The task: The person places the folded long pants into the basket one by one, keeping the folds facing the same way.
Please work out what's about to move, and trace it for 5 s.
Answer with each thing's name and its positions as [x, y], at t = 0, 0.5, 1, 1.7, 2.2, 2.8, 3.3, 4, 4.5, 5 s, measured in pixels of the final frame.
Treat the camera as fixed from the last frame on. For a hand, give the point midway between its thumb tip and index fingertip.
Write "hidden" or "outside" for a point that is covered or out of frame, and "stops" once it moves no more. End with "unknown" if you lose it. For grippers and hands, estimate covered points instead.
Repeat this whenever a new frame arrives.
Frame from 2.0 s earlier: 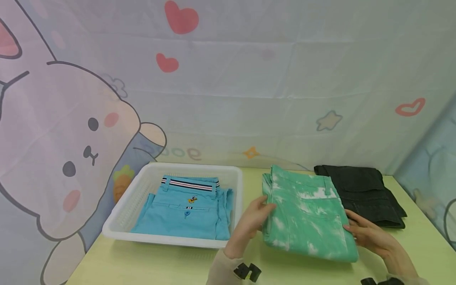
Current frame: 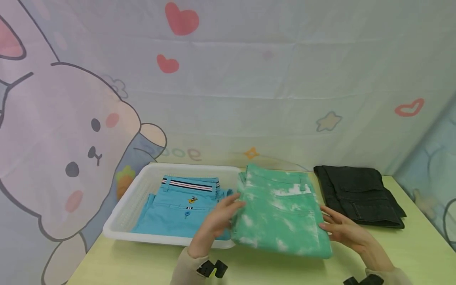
folded green tie-dye pants: [279, 211] [268, 209] [259, 206] [247, 203] [234, 201] [225, 202] [217, 202] [208, 202] [203, 201] [197, 199]
left hand: [240, 193] [229, 192] [219, 190] [206, 189] [193, 187] [184, 189] [177, 188] [170, 189] [165, 187] [162, 185]
right hand: [313, 209] [303, 207] [293, 205] [281, 201] [268, 200] [260, 201] [253, 200] [244, 200] [239, 198] [232, 196]

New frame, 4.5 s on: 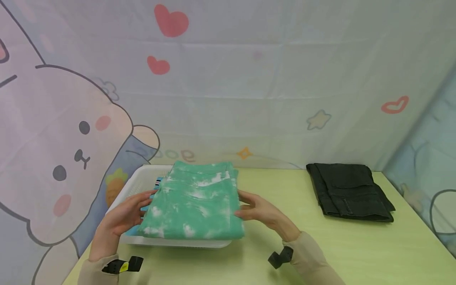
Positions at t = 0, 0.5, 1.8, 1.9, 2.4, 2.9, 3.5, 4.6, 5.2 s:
folded green tie-dye pants: [196, 201] [190, 199] [181, 200] [181, 200] [181, 201] [180, 203] stops
left hand: [158, 188] [154, 186] [148, 185] [149, 185] [149, 186] [149, 189] [150, 191] [144, 191] [150, 193]
right hand: [231, 197] [225, 195] [213, 196] [213, 196] [212, 198] [213, 200] [211, 201] [212, 193] [204, 197]

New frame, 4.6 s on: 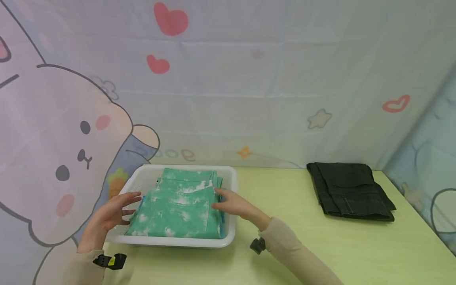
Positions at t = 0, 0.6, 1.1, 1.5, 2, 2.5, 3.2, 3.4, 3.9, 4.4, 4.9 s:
left hand: [144, 191] [151, 193] [161, 200] [161, 204] [162, 206] [161, 206] [164, 205] [166, 203] [179, 202] [191, 204] [199, 205]
right hand: [212, 193] [204, 197] [200, 204] [202, 207] [203, 209] [203, 209] [207, 208] [209, 207] [213, 207] [218, 209] [227, 208]

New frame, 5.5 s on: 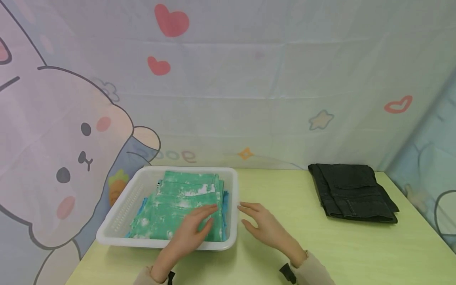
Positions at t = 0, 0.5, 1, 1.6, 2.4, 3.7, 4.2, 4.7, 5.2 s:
left hand: [217, 209] [224, 210] [232, 208] [244, 208] [251, 207] [284, 204] [295, 202] stops
right hand: [238, 209] [246, 209] [255, 210] [268, 210] [285, 208] [322, 196] [335, 195] [346, 197] [352, 199]

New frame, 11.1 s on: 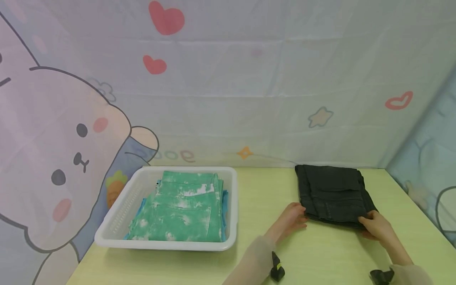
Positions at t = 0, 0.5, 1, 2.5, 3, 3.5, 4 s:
folded black pants: [334, 196] [321, 196] [309, 196] [299, 199] [300, 198] [299, 198] [300, 205]
left hand: [297, 201] [290, 206] [277, 209] [265, 206] [266, 199] [268, 203] [277, 216]
right hand: [352, 211] [342, 210] [332, 210] [331, 213] [323, 212] [323, 214] [327, 210]

